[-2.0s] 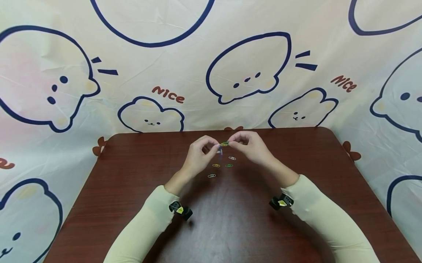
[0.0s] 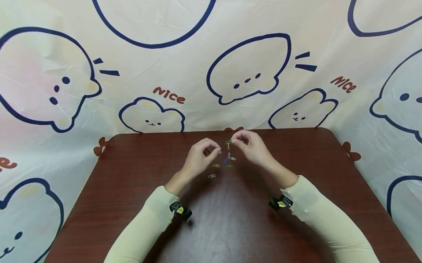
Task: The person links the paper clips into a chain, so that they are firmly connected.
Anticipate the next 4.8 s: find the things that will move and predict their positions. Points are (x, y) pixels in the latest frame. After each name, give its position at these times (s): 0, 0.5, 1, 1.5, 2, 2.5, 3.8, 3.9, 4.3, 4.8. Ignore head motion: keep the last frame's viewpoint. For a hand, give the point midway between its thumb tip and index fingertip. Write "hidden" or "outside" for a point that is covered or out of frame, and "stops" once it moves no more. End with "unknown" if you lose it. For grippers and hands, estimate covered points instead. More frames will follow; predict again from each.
paper clip chain: (228, 153) (224, 153) (222, 153) (221, 153) stops
left hand: (216, 150) (218, 145) (217, 143) (214, 143) stops
right hand: (228, 141) (226, 140) (222, 142) (224, 141) (233, 144) (234, 153) (228, 158) stops

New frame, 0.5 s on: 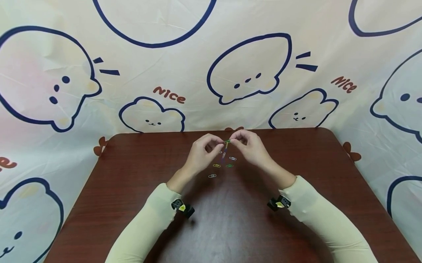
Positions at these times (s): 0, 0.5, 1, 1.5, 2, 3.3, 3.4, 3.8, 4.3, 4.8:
paper clip chain: (224, 153) (222, 153) (221, 153) (220, 153) (219, 153) (220, 152) (218, 153) (220, 152) (218, 152) (216, 152)
right hand: (226, 140) (222, 142) (224, 141) (233, 144) (234, 153) (228, 158) (228, 158) (228, 159) (230, 158) (235, 154)

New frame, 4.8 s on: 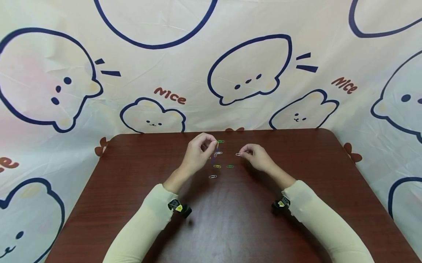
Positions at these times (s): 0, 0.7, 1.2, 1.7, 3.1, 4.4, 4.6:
paper clip chain: (216, 153) (220, 153) (218, 153) (219, 153) (222, 153) (226, 155) (227, 155)
white paper clip: (238, 154) (242, 146) (236, 142) (228, 141) stops
right hand: (236, 154) (240, 146) (234, 142) (226, 141) (227, 140) (225, 140) (223, 141)

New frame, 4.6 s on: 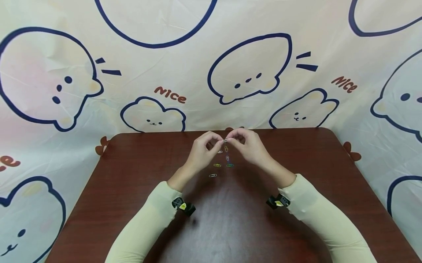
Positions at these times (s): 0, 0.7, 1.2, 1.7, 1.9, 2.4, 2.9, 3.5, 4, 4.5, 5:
paper clip chain: (227, 154) (219, 154) (211, 156) (200, 159) (202, 159) (200, 159) (199, 158) (199, 157) (200, 157) stops
green paper clip: (226, 144) (218, 145) (209, 148) (199, 151) (199, 151) (199, 151) (199, 150) (199, 149) (199, 149) (200, 149) hidden
white paper clip: (225, 140) (221, 141) (211, 144) (201, 147) stops
green paper clip: (230, 165) (230, 165) (230, 165) (230, 165) (230, 165) (229, 165) (227, 166) (226, 159) (223, 149) (211, 145) (203, 144)
left hand: (218, 142) (212, 143) (203, 145) (193, 148) stops
right hand: (223, 139) (229, 143) (232, 155) (231, 163) (229, 164) (226, 165) (226, 166) (225, 160) (222, 150) (210, 146) (202, 145)

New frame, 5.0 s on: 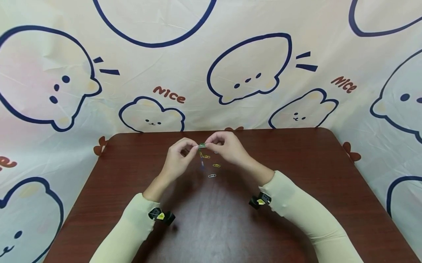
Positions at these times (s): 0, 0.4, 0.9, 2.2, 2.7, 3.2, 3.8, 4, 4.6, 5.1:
paper clip chain: (202, 159) (200, 157) (202, 159) (206, 161) (201, 158) (193, 161) stops
white paper clip: (202, 147) (201, 145) (201, 145) (205, 148) (198, 147) (191, 150) stops
green paper clip: (202, 145) (206, 144) (207, 144) (205, 144) (201, 143) (193, 145) stops
left hand: (194, 147) (193, 147) (193, 147) (199, 146) (192, 143) (185, 146) stops
right hand: (201, 145) (206, 145) (206, 144) (203, 145) (205, 145) (212, 160) (213, 173) (212, 174) stops

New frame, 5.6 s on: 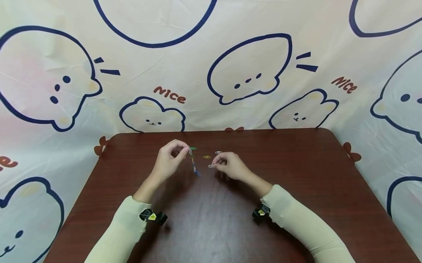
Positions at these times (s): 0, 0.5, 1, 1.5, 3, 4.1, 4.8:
green paper clip: (193, 148) (194, 148) (195, 148) (195, 149) (195, 149) (195, 152) (185, 151)
white paper clip: (212, 166) (210, 154) (201, 149) (194, 147) (197, 148) (194, 149) (188, 148)
right hand: (209, 166) (208, 154) (199, 149) (193, 148) (195, 148) (193, 149) (208, 153)

